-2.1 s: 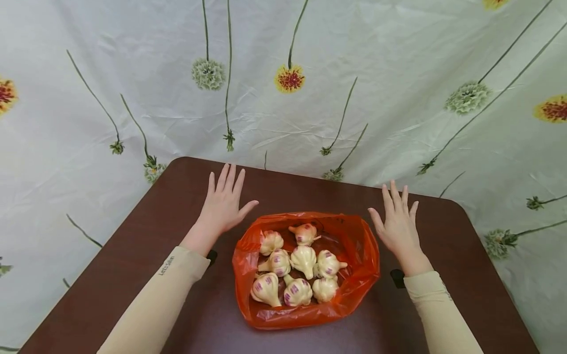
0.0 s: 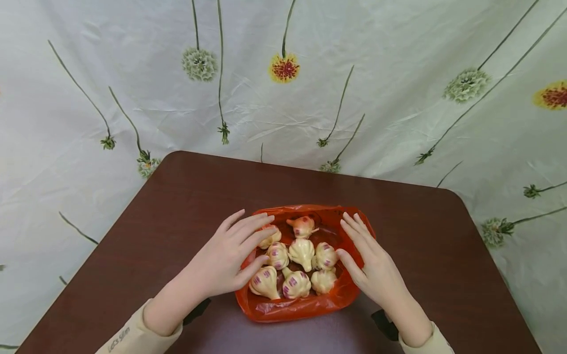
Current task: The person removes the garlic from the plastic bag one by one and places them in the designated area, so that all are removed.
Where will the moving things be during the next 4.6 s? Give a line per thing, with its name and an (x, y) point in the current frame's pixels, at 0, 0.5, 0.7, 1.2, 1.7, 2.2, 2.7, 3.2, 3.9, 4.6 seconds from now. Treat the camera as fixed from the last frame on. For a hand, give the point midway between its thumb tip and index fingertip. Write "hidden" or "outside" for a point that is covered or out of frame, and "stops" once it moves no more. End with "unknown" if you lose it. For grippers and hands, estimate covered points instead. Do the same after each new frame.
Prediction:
white garlic bulb: (325, 256) (325, 256) (325, 256) (325, 256) (325, 256) (325, 255) (327, 255) (324, 249) (326, 235) (380, 207)
left hand: (263, 243) (258, 245) (254, 243) (247, 248) stops
right hand: (328, 237) (303, 249) (301, 250) (309, 250) (310, 249) (308, 252) (309, 252) (308, 245) (314, 232) (370, 204)

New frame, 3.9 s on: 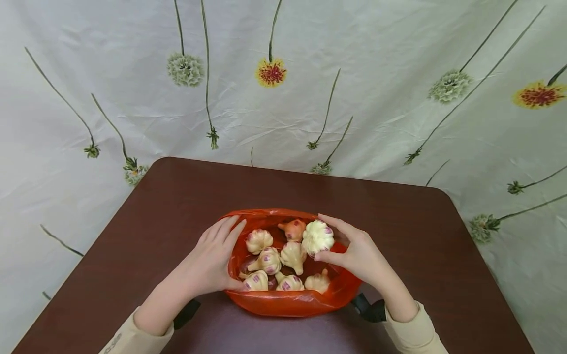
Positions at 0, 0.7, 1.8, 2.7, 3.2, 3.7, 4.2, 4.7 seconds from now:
white garlic bulb: (317, 238) (370, 209) (362, 234) stops
right hand: (305, 235) (360, 205) (352, 232) (341, 215) (291, 239) (279, 248) (278, 252) (278, 259)

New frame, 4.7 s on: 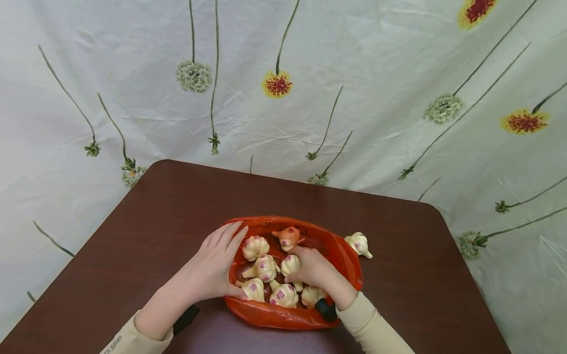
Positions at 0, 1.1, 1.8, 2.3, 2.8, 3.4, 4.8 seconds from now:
white garlic bulb: (291, 266) (309, 251) (364, 221) (385, 235) (381, 243) (377, 248) (383, 250)
right hand: (275, 265) (292, 246) (348, 216) (371, 228) (367, 238) (366, 244) (339, 224)

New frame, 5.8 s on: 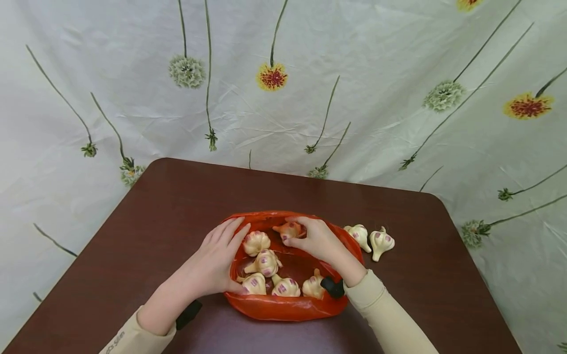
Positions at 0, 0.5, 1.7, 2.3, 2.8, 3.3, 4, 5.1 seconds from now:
white garlic bulb: (291, 232) (289, 232) (287, 238) (300, 236) (364, 217) (380, 237) (375, 259) (373, 262)
right hand: (274, 230) (273, 229) (271, 236) (284, 235) (347, 215) (365, 232) (359, 257) (363, 252)

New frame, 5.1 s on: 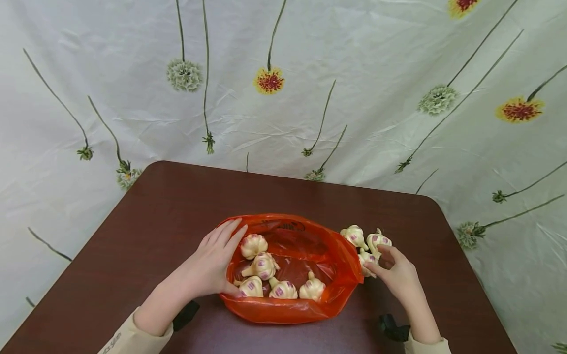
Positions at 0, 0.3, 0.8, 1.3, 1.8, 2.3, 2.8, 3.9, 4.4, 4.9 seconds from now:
white garlic bulb: (253, 246) (253, 246) (253, 246) (253, 246) (253, 246) (253, 246) (251, 246) (262, 241) (291, 231) (346, 223)
right hand: (359, 254) (357, 242) (310, 228) (256, 243) (245, 239) (238, 241) (238, 244) (250, 236) (279, 227) (334, 220)

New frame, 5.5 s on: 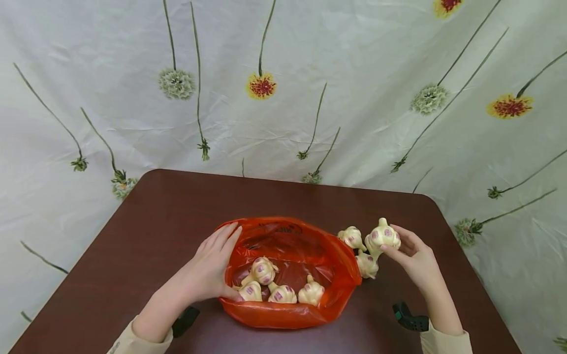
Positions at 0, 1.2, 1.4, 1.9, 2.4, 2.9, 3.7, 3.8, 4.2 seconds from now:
white garlic bulb: (384, 238) (386, 264) stops
right hand: (374, 234) (375, 261) (376, 261) (379, 254) (354, 235) (316, 231) (269, 236) (263, 238) (252, 245)

